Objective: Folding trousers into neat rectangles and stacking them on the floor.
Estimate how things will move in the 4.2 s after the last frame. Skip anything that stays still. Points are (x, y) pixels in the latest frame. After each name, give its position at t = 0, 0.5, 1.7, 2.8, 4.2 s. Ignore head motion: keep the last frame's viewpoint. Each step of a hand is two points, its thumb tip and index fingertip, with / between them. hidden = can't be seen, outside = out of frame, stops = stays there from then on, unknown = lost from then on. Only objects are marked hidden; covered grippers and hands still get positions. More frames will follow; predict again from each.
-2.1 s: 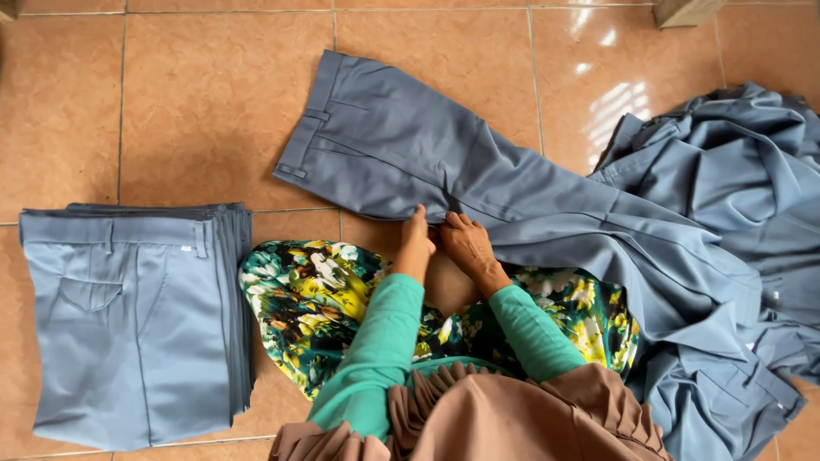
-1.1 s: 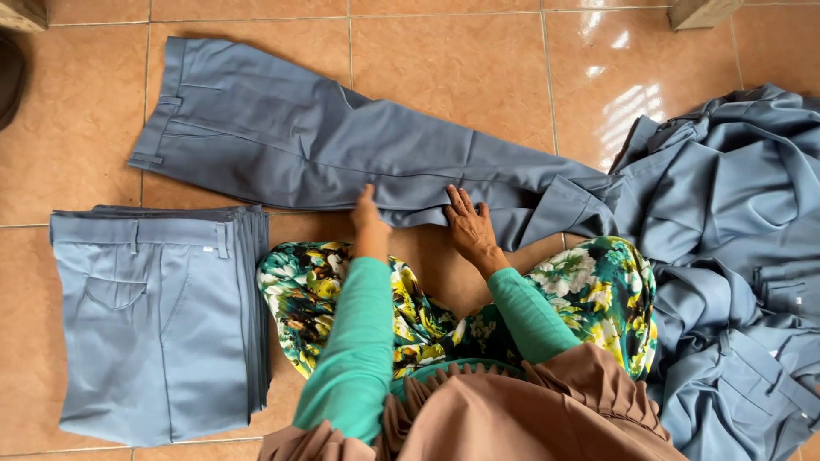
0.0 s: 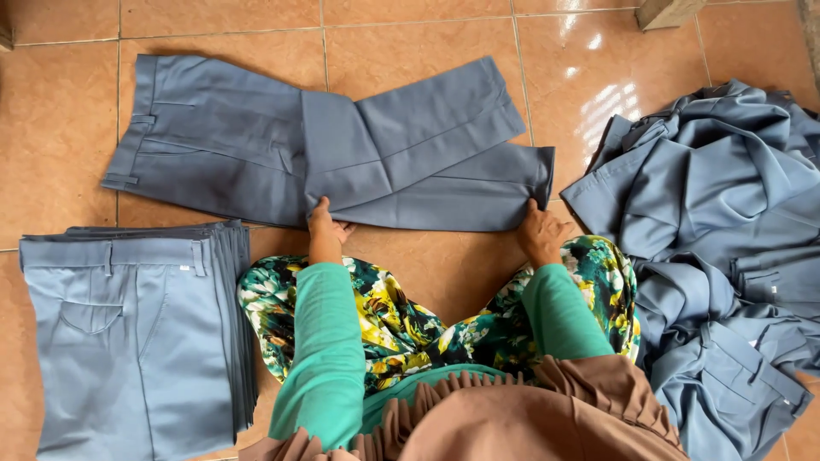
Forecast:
blue-grey trousers: (331, 154) (334, 157) (339, 160) (346, 163) (348, 169)
left hand: (320, 194)/(329, 213) (370, 200)/(379, 212) (356, 191)/(362, 205) (416, 218)/(411, 239) (462, 182)/(462, 157)
right hand: (531, 216)/(530, 207) (544, 145)/(541, 139) (548, 172)/(575, 146) (539, 189)/(554, 172) (475, 184)/(479, 160)

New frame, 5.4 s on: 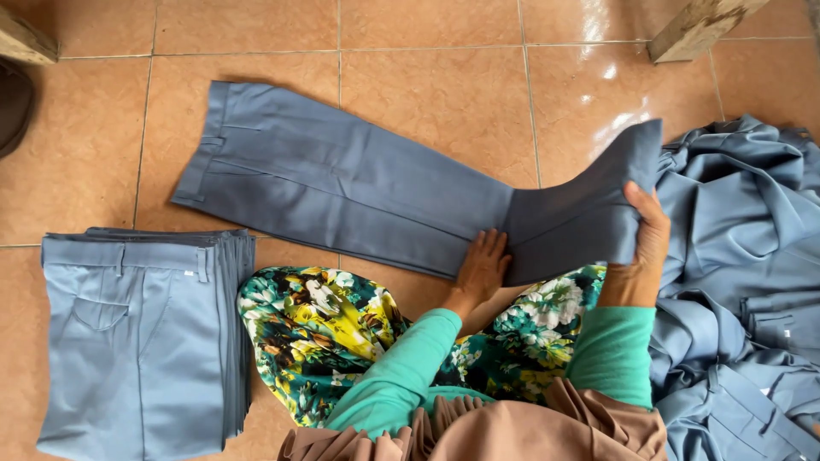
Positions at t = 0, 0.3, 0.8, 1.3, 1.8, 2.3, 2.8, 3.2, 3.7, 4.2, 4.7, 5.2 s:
blue-grey trousers: (410, 199) (376, 188) (362, 191) (376, 188) (375, 190) (371, 190) (376, 195) (380, 190) (469, 207) (446, 209) (436, 203) (448, 206)
left hand: (510, 256)/(505, 233) (443, 204)/(455, 206) (384, 215)/(375, 207) (400, 220)/(385, 199) (416, 193)/(410, 172) (433, 182)/(427, 161) (429, 227)/(417, 203) (416, 245)/(401, 222) (502, 252)/(497, 241) (369, 191)/(374, 207) (361, 226)/(348, 216) (448, 234)/(447, 211)
right hand: (625, 187)/(634, 169) (464, 171)/(476, 149) (499, 234)/(514, 219) (517, 210)/(535, 188) (512, 198)/(527, 179) (505, 187)/(520, 167) (505, 220)/(519, 201) (518, 242)/(543, 226) (576, 219)/(591, 189) (449, 218)/(459, 195) (471, 250)/(478, 225) (456, 227)/(456, 206)

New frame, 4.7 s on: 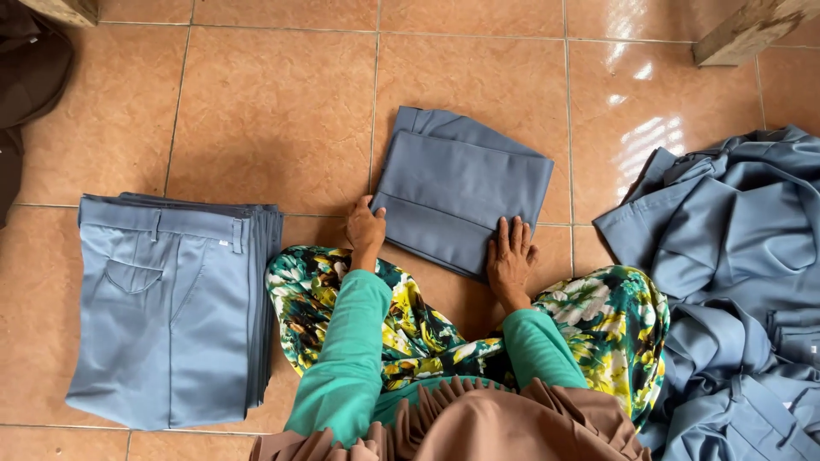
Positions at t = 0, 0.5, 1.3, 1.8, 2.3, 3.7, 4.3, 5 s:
blue-grey trousers: (461, 192) (474, 195) (475, 196) (475, 194) (474, 189) (406, 225) (455, 182) (461, 191)
left hand: (383, 210)/(371, 199) (473, 224)/(474, 201) (441, 164)/(435, 142) (456, 155)/(456, 132) (479, 201)/(476, 175) (391, 214)/(356, 209) (473, 237)/(480, 258) (446, 225)/(439, 205)
right hand: (494, 241)/(503, 217) (479, 218)/(482, 196) (524, 169)/(536, 151) (502, 159)/(513, 139) (482, 188)/(493, 162) (470, 274)/(460, 256) (491, 238)/(493, 235) (526, 228)/(535, 213)

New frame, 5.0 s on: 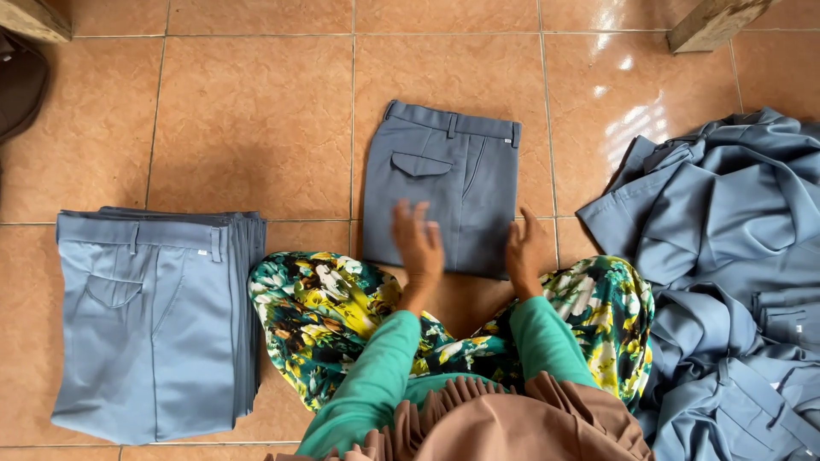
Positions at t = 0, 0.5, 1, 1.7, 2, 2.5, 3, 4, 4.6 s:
blue-grey trousers: (442, 190) (438, 185) (442, 188) (441, 231) (444, 232) (348, 186) (121, 344) (141, 335) (123, 337)
left hand: (429, 224)/(421, 204) (409, 198)/(402, 177) (455, 259)/(456, 272) (457, 290)/(440, 294) (450, 290)/(435, 292) (294, 247)/(288, 230) (138, 431)/(102, 431) (178, 421)/(120, 458) (204, 304)/(163, 295)
right hand: (510, 223)/(519, 208) (470, 221)/(479, 198) (484, 231)/(505, 204) (495, 203)/(510, 214) (507, 193)/(520, 196) (422, 107)/(438, 101) (205, 263)/(228, 234) (211, 269)/(230, 222) (212, 275)/(179, 247)

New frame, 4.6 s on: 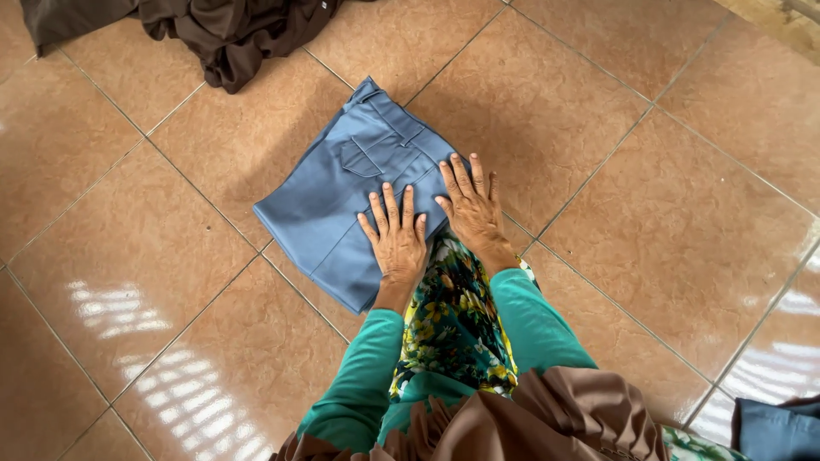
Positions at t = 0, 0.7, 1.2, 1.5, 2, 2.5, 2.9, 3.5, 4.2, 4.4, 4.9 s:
blue-grey trousers: (361, 192) (387, 195) stops
left hand: (422, 214)/(408, 186) (548, 251)/(544, 222) (651, 315)/(650, 283) outside outside outside outside outside/(748, 458) outside outside outside
right hand: (440, 198)/(442, 163) (559, 247)/(584, 223) (666, 322)/(703, 316) outside outside outside outside outside outside outside outside

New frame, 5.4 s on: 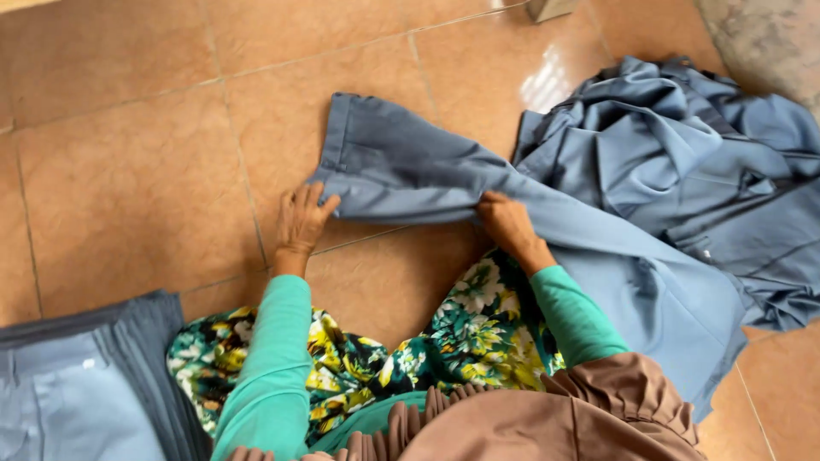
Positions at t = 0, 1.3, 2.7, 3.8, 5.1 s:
blue-grey trousers: (545, 218) (385, 225) (244, 224) (261, 222) (270, 219)
left hand: (331, 197)/(330, 201) (279, 228)/(291, 239) (177, 177)/(216, 169) (320, 263)/(296, 264) (291, 249)/(298, 261)
right hand: (485, 209)/(484, 215) (378, 244)/(380, 245) (427, 188)/(413, 175) (447, 236)/(470, 214) (454, 208)/(466, 212)

